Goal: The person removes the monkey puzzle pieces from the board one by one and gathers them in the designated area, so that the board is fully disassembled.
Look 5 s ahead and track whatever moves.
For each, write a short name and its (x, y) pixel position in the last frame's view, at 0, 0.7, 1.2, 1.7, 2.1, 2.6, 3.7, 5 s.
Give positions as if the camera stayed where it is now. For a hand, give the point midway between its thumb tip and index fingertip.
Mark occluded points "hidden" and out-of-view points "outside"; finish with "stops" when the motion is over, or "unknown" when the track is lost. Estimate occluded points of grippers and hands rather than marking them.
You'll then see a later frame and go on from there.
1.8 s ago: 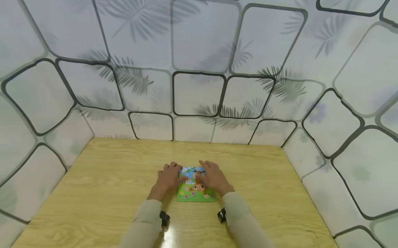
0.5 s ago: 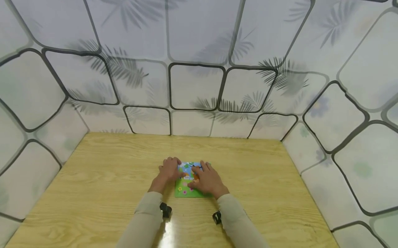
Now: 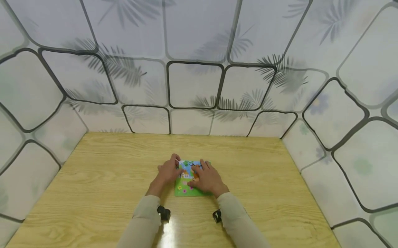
puzzle corner piece with cloud and leaves: (185, 165) (166, 160) (151, 161) (143, 163) (141, 165) stops
left hand: (182, 164) (165, 157) (149, 158) (139, 160) (137, 162) (160, 163) (190, 169) (191, 169)

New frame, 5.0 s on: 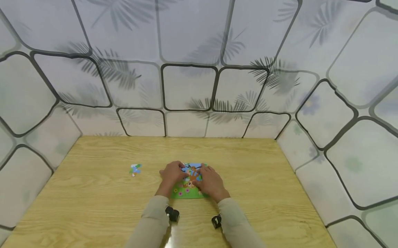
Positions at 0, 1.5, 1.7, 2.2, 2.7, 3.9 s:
puzzle piece with branch and monkey tail: (191, 167) (159, 165) (155, 165) (151, 167) hidden (149, 167)
left hand: (186, 171) (154, 164) (149, 165) (144, 166) (161, 164) (199, 174)
right hand: (195, 176) (195, 178) (195, 177) (196, 178) (197, 175) (204, 177)

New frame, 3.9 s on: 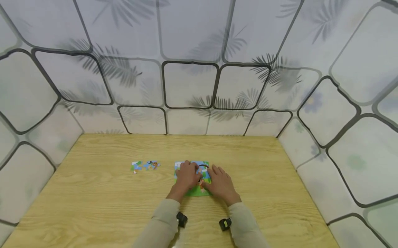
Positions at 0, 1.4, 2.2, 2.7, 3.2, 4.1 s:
puzzle corner piece with sky and branch: (203, 166) (198, 164) (175, 163) (167, 164) stops
left hand: (200, 171) (196, 162) (172, 162) (166, 162) (175, 168) (183, 177)

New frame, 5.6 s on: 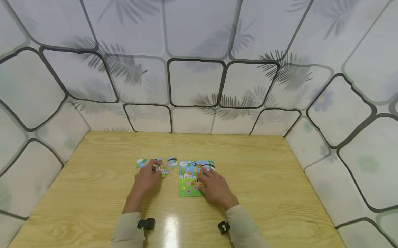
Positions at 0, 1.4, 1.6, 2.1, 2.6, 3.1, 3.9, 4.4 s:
puzzle piece with white house: (162, 170) (140, 174) stops
puzzle piece with monkey face: (195, 178) (195, 178) (195, 178) (195, 178) (195, 178) (200, 178) (197, 176) (173, 173)
left hand: (160, 167) (138, 170) (151, 170) (185, 175) (197, 175) (197, 177) (193, 169) (173, 169)
right hand: (197, 181) (197, 180) (198, 180) (208, 178) stops

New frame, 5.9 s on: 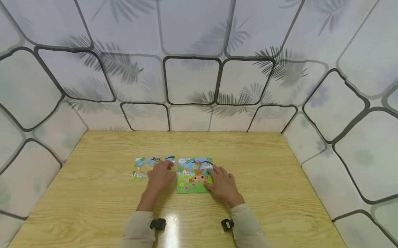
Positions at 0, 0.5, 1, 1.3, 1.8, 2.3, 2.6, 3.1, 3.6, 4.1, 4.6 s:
puzzle piece with monkey eye and bush: (205, 174) (205, 174) (205, 174) (208, 174) (197, 170) (180, 170) (174, 171) (172, 173) stops
left hand: (174, 170) (198, 173) (204, 173) (204, 174) (196, 167) (181, 168) (173, 168) (168, 171) (171, 171) (183, 182) (184, 183)

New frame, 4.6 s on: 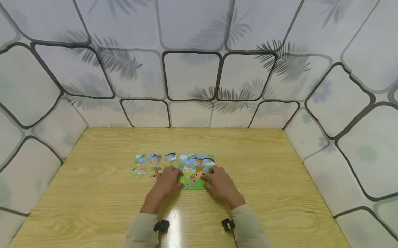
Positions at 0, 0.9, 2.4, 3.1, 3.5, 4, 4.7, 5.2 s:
green puzzle corner piece with flowers: (186, 184) (185, 182) (135, 184) (134, 187) stops
left hand: (184, 180) (181, 176) (130, 183) (139, 175) (167, 174) (190, 176) (193, 179) (192, 176)

